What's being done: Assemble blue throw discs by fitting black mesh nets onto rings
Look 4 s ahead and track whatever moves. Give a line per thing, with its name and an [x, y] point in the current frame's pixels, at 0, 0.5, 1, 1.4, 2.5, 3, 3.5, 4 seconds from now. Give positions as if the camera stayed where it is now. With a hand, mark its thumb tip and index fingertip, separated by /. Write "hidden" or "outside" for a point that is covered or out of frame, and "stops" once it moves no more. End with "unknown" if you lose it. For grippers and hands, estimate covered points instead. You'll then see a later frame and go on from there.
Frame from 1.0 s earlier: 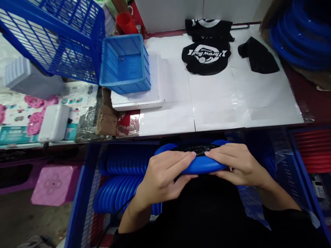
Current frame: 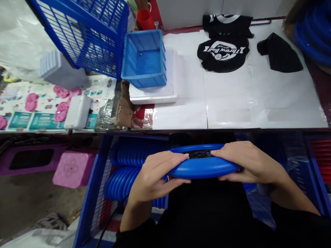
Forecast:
blue throw disc with black mesh: [201, 162] [195, 156] [195, 153] [193, 155] [209, 149] [213, 132] [216, 138] [213, 142]
left hand: [192, 180]/[191, 157] [192, 177]/[193, 157] [190, 171]/[193, 152] [158, 174]/[164, 155] [192, 154]/[189, 139] [169, 130]/[174, 130] [178, 128]/[177, 123] [172, 143]/[169, 133]
right hand: [219, 177]/[207, 153] [206, 177]/[200, 157] [203, 171]/[199, 152] [231, 161]/[223, 147] [227, 161]/[229, 145] [250, 136]/[250, 123] [260, 125]/[251, 123] [258, 158]/[250, 138]

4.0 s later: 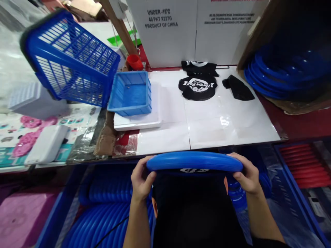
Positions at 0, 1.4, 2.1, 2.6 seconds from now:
blue throw disc with black mesh: [194, 164] [194, 152] [204, 156] [215, 142]
left hand: [156, 169]/[153, 159] [150, 150]/[155, 149] [175, 195]/[151, 158] [208, 174]/[216, 163]
right hand: [231, 175]/[224, 156] [233, 157]/[231, 148] [246, 147]/[240, 144] [266, 132]/[260, 123]

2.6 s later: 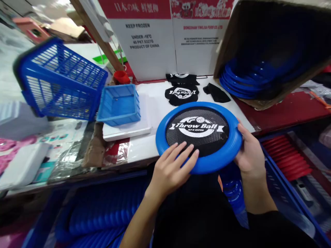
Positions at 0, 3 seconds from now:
blue throw disc with black mesh: [199, 136] outside
right hand: [236, 123]/[233, 118] outside

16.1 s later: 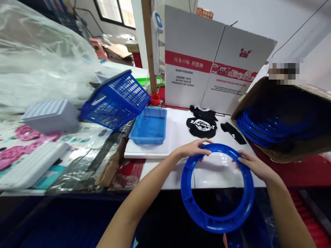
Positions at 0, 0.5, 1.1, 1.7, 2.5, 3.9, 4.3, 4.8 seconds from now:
blue plastic ring: [217, 187] [203, 189] [204, 177] [211, 166] [208, 171] [211, 171] [217, 155] [217, 155]
black mesh net with white logo: [201, 127] [201, 127] [215, 126] [222, 130] [221, 129] hidden [218, 141] [216, 158]
left hand: [214, 153]/[215, 147] [203, 150]/[201, 146] [194, 148]/[196, 143] [195, 145]/[188, 143] [212, 147]/[214, 137] [199, 152]/[195, 152] [216, 144]/[213, 136] [213, 164]/[203, 166]
right hand: [236, 157]/[234, 157] [206, 132]/[207, 133] [225, 122]/[223, 123] [232, 122]/[231, 123] [228, 122]/[228, 125] unknown

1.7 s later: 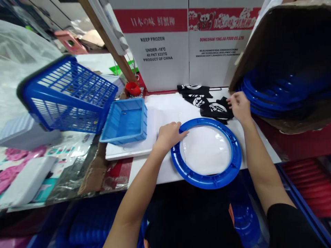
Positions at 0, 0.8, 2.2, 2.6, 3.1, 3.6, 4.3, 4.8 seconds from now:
blue plastic ring: [206, 152] [203, 159] [207, 157] [204, 144] stops
black mesh net with white logo: [217, 109] [214, 108] hidden [206, 126] [210, 143] [206, 145] [203, 145] [200, 145]
left hand: [186, 132]/[179, 131] [206, 131]/[208, 119] [191, 139]/[187, 139] [202, 131]/[202, 119] [204, 153]/[193, 156] [193, 150]/[202, 142] [198, 163]/[200, 137] [193, 163]/[193, 135]

